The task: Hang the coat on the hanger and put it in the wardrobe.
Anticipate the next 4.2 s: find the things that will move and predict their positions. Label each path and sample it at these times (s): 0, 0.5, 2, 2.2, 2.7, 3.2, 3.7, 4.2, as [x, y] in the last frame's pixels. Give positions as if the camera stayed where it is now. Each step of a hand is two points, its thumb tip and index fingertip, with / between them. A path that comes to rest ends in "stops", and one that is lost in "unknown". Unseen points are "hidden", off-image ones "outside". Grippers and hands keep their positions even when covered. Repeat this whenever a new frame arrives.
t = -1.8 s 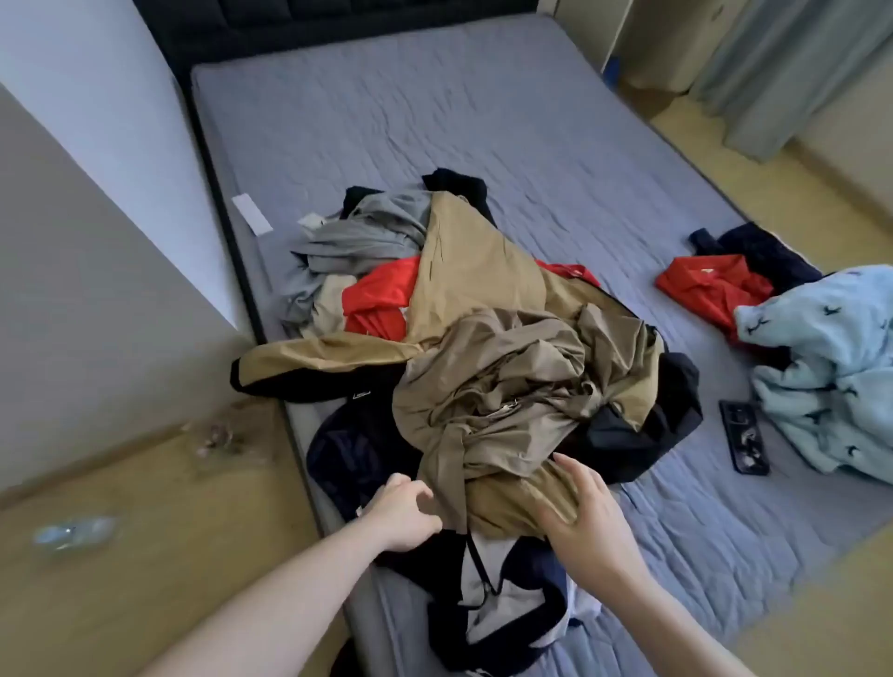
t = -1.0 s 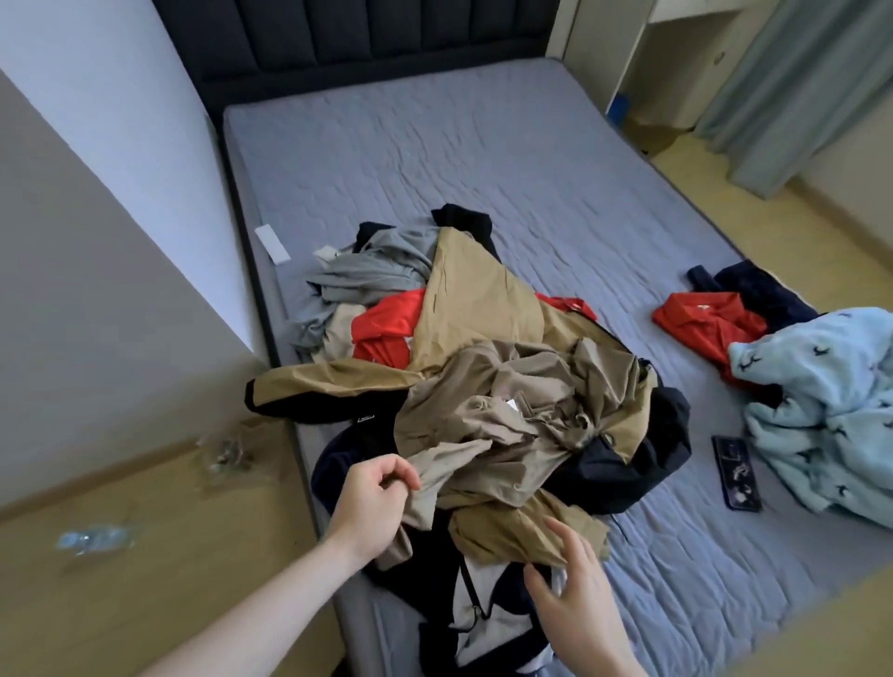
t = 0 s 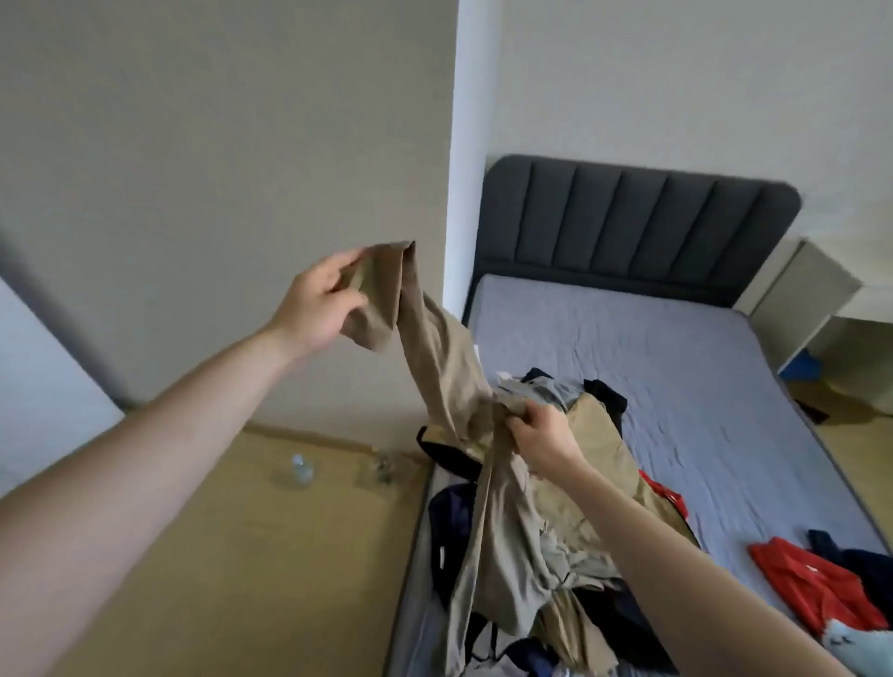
taupe coat: [488, 468] [299, 487] outside outside outside outside outside outside
left hand: [362, 303]/[373, 261] [330, 536]/[305, 519] outside outside outside outside outside outside
right hand: [516, 425]/[505, 434] [307, 291]/[303, 310] [11, 366]/outside outside outside outside outside outside

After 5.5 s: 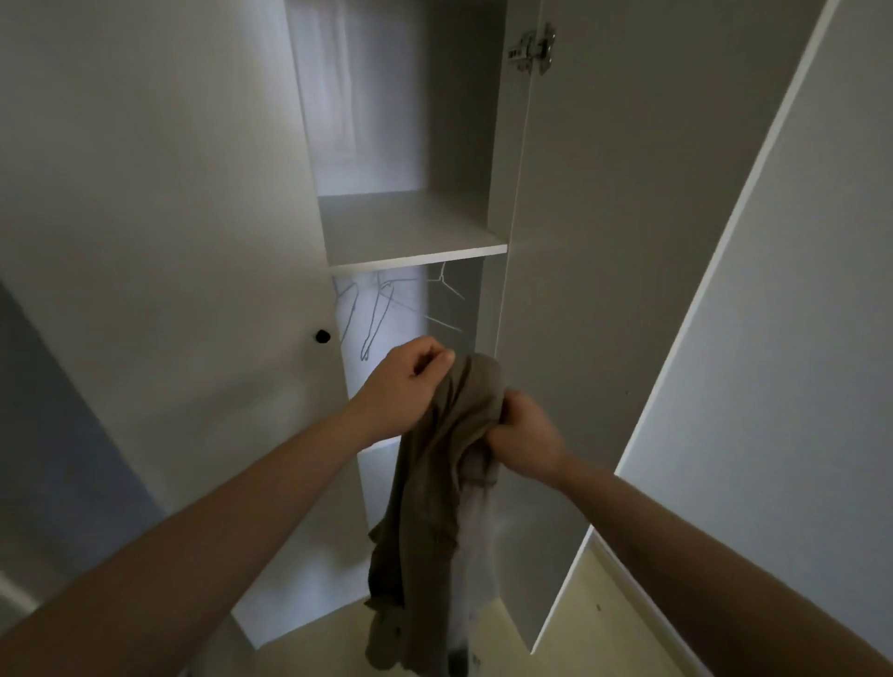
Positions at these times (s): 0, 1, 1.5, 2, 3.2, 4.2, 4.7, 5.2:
taupe coat: [435, 503] [536, 586] [458, 597] [392, 543] [349, 512] [471, 392] stops
white wire hanger: [378, 315] [378, 315] [378, 315] [378, 315] [378, 315] [378, 315] [385, 327] [397, 320]
left hand: [449, 352]/[445, 375] [436, 548]/[442, 557] [444, 496]/[451, 504] [367, 546]/[362, 490] [389, 392]/[400, 411] [390, 338]/[383, 332] [390, 324]/[381, 326] [398, 306]/[399, 315]
right hand: [474, 423]/[471, 417] [536, 483]/[518, 482] [551, 648]/[517, 581] [459, 473]/[424, 456] [423, 454]/[413, 464] [469, 331]/[472, 333] [506, 329]/[506, 329] [495, 327]/[499, 327]

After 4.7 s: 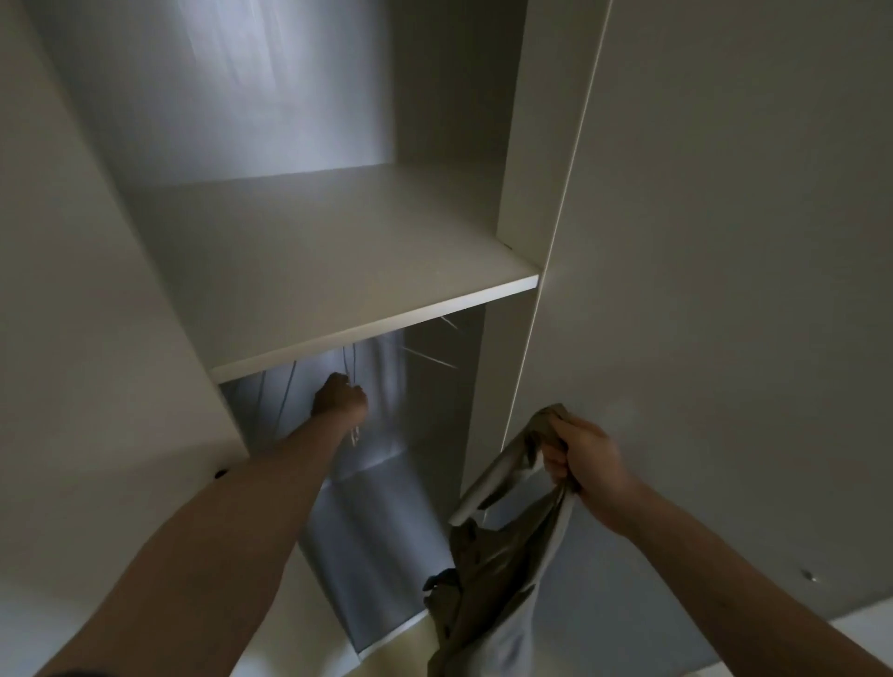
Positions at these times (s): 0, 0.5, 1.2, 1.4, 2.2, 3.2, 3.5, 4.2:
taupe coat: [495, 565] [496, 546] [521, 644] outside outside hidden hidden outside
white wire hanger: [350, 384] [367, 380] [403, 440] [477, 482] outside hidden hidden hidden
left hand: [357, 385]/[343, 384] [367, 363]/[370, 373] [410, 502]/[414, 513] [490, 587]/[490, 588] outside unknown
right hand: [551, 422]/[557, 436] [530, 414]/[541, 426] [470, 491]/[466, 474] [460, 529]/[463, 542] outside unknown

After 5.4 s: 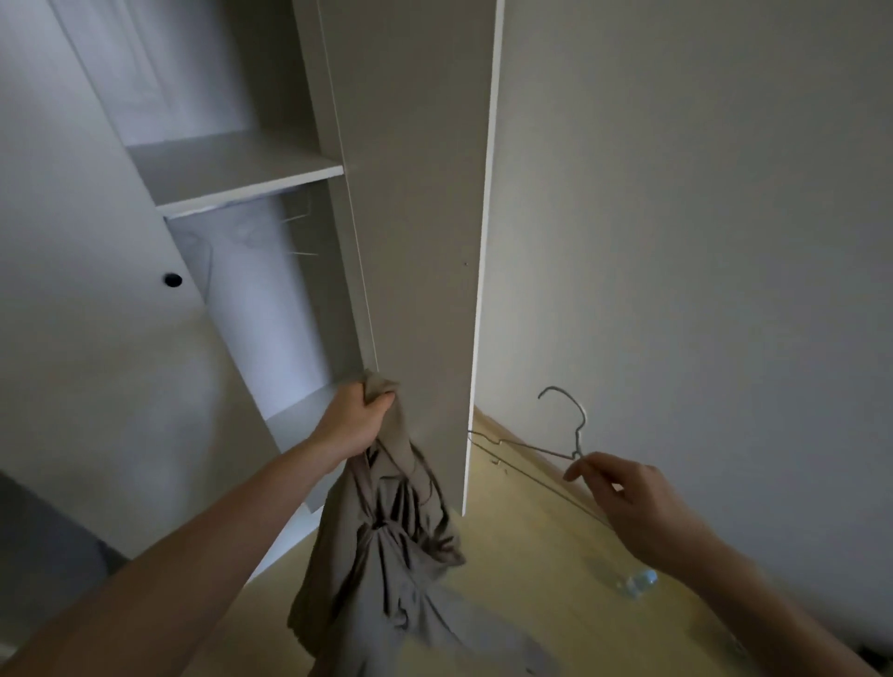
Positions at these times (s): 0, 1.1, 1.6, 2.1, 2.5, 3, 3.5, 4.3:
taupe coat: [380, 544] [534, 557] [468, 471] [445, 444] [462, 470] [498, 498] [490, 452] [361, 389]
white wire hanger: [572, 468] [568, 481] [582, 378] [586, 308] [485, 343] [498, 317] [476, 314] [373, 279]
left hand: [390, 388]/[391, 404] [525, 443]/[507, 441] [510, 327]/[490, 338] [517, 260]/[470, 281] [397, 291]/[379, 300] [422, 348]/[413, 365] [418, 318]/[418, 328] [360, 306]/[357, 293]
right hand: [584, 466]/[567, 483] [571, 448]/[556, 480] [506, 568]/[527, 556] [522, 497]/[522, 516] [686, 368]/[679, 381] [537, 399]/[545, 408] [594, 384]/[591, 379] [429, 361]/[421, 359]

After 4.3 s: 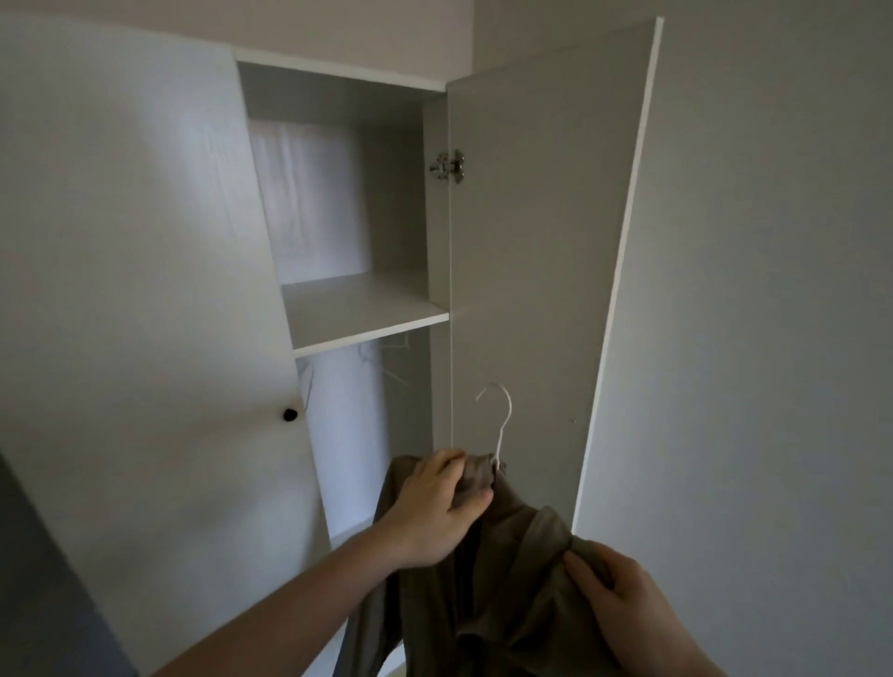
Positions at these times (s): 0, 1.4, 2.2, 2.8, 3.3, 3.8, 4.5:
taupe coat: [481, 586] [438, 449] [351, 537] [360, 488] [388, 435] [376, 412] [334, 410]
white wire hanger: [498, 454] [402, 394] [380, 410] [363, 422] [382, 379] [354, 361] hidden
white wardrobe door: [154, 363] [132, 418] outside [36, 447] stops
left hand: [486, 485]/[476, 461] [271, 546]/[260, 541] outside [276, 421]/[248, 382] [291, 331]/[275, 320] [285, 341]/[264, 334] [284, 339]/[263, 333]
right hand: [561, 561]/[552, 558] [452, 449]/[446, 453] [369, 497]/[361, 503] [401, 489]/[395, 488] [410, 433]/[405, 442] [377, 392]/[377, 404] [350, 381]/[345, 391]

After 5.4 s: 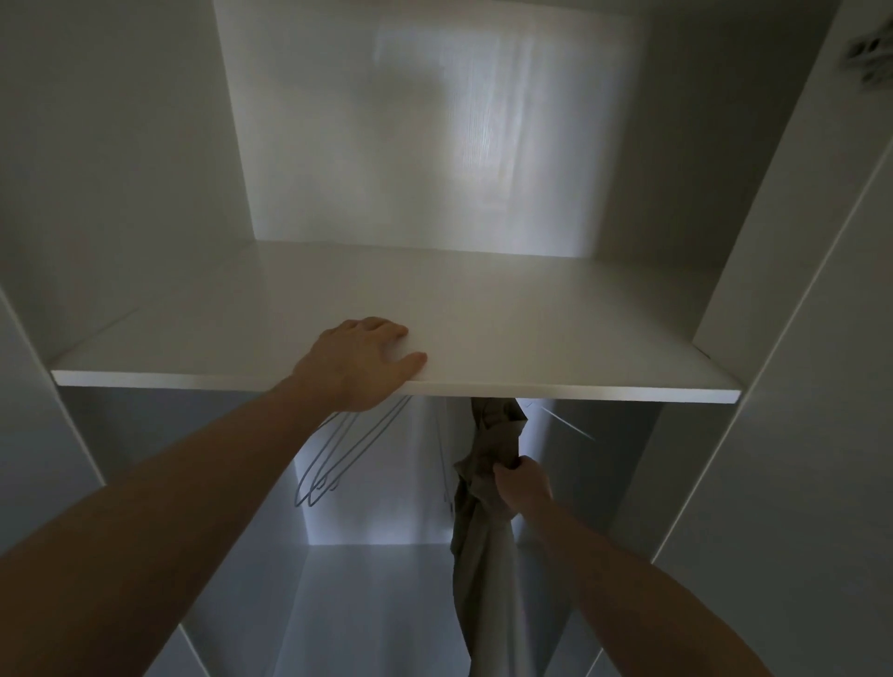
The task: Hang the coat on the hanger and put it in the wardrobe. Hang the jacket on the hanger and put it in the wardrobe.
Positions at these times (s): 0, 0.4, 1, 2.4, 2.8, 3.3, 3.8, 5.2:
white wire hanger: [445, 461] [445, 461] [439, 445] [444, 572] outside outside hidden hidden
left hand: [422, 354]/[402, 329] [421, 353]/[402, 330] [419, 354]/[401, 328] [420, 350]/[401, 326] [405, 460]/[416, 442] outside outside unknown
right hand: [501, 464]/[505, 473] [489, 473]/[496, 457] [441, 487]/[434, 489] [444, 655]/[437, 672] outside outside unknown

